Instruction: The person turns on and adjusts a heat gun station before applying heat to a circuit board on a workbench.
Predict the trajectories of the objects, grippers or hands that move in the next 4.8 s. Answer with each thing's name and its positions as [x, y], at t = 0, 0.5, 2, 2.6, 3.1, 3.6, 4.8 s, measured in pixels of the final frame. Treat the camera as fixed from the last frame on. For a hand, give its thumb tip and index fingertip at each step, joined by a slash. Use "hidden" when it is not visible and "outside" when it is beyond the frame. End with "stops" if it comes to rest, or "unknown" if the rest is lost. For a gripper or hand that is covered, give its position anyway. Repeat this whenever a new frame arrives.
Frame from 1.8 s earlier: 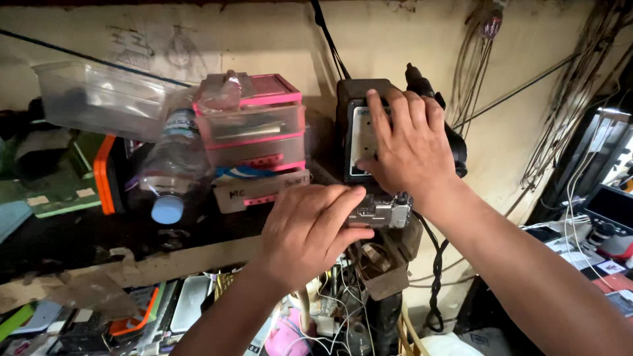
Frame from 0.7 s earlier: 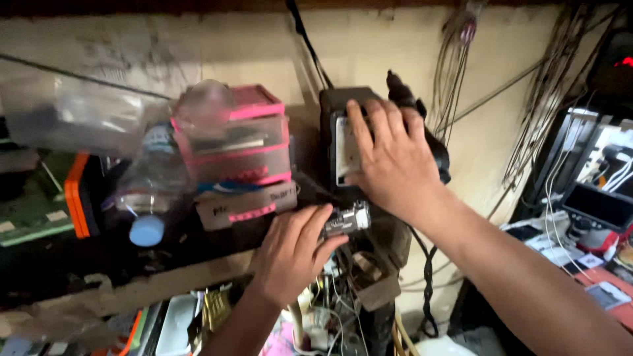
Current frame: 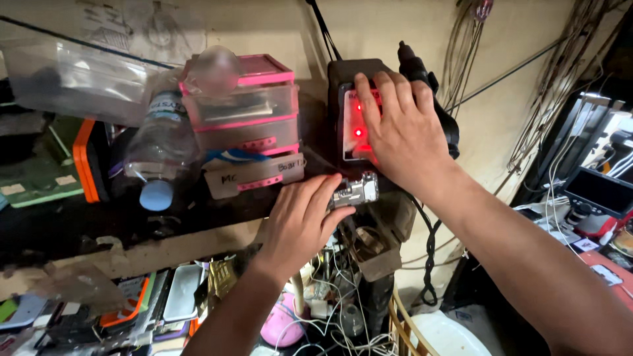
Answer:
right hand: [354, 130]/[363, 76] [367, 140]/[367, 73] [392, 138]/[373, 72] [388, 134]/[374, 73] [388, 135]/[374, 74] [396, 119]/[378, 73] [398, 125]/[378, 72]

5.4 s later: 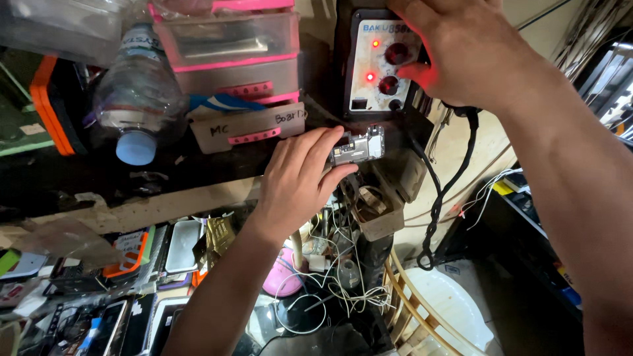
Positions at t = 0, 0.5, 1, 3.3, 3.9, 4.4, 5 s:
right hand: [406, 70]/[392, 0] [406, 75]/[393, 15] [492, 56]/outside unknown

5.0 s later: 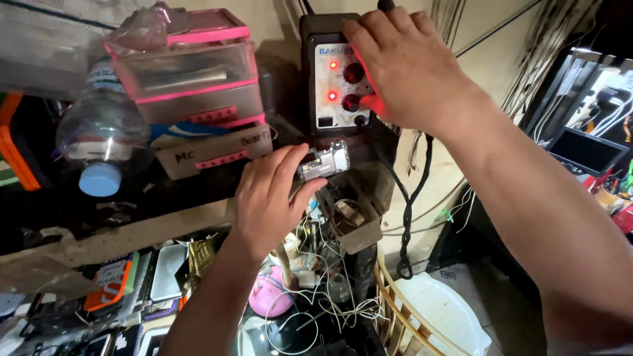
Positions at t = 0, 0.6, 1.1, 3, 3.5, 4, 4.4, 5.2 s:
small phone circuit board: [323, 161] [322, 161] [324, 162] [309, 348] [300, 350] outside outside outside
black corded heat gun: hidden hidden hidden hidden hidden [405, 334] [337, 341] [319, 339]
left hand: [326, 178]/[305, 149] [326, 177]/[306, 148] [326, 177]/[308, 147] outside/[298, 336] outside/[291, 339] outside/[290, 353] outside outside

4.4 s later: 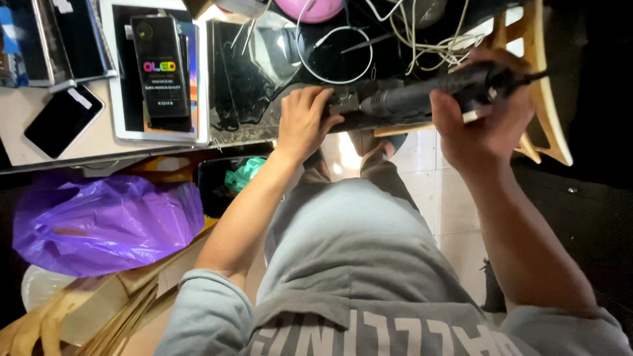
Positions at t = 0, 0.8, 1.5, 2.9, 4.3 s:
black corded heat gun: [435, 95] [399, 80] [403, 82] [403, 68] [402, 75]
left hand: [342, 117]/[331, 91] [306, 138]/[294, 118] [293, 150]/[288, 133] [288, 143]/[292, 134] [286, 143]/[291, 135]
right hand: [444, 86]/[473, 66] [397, 72]/[424, 42] [397, 82]/[421, 52] [394, 73]/[433, 34] [393, 80]/[428, 41]

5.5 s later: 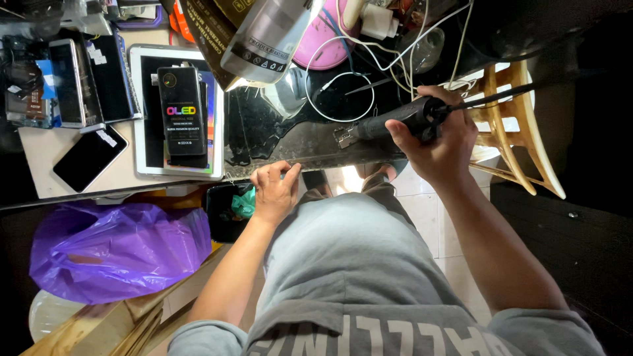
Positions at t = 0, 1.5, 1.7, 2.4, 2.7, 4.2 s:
left hand: [294, 175]/[299, 166] [323, 160]/[321, 146] stops

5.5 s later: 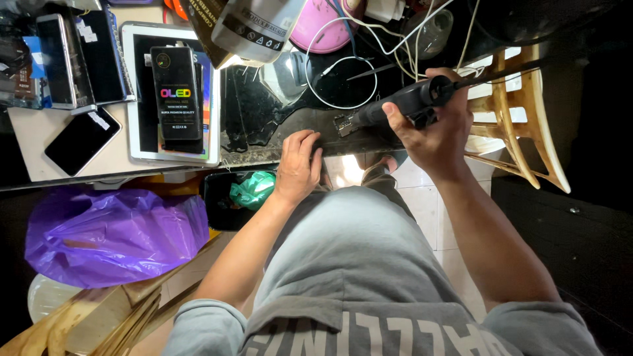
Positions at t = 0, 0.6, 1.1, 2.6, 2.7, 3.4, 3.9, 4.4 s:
black corded heat gun: [404, 104] [403, 106] [391, 113] [412, 107] [412, 107] [414, 102] [405, 103] [398, 109]
right hand: [390, 104]/[432, 74] [393, 108]/[435, 77] [379, 117]/[418, 86] [401, 106]/[444, 77] [403, 108]/[444, 77] [401, 103]/[443, 75] [391, 106]/[431, 76] [383, 112]/[425, 79]

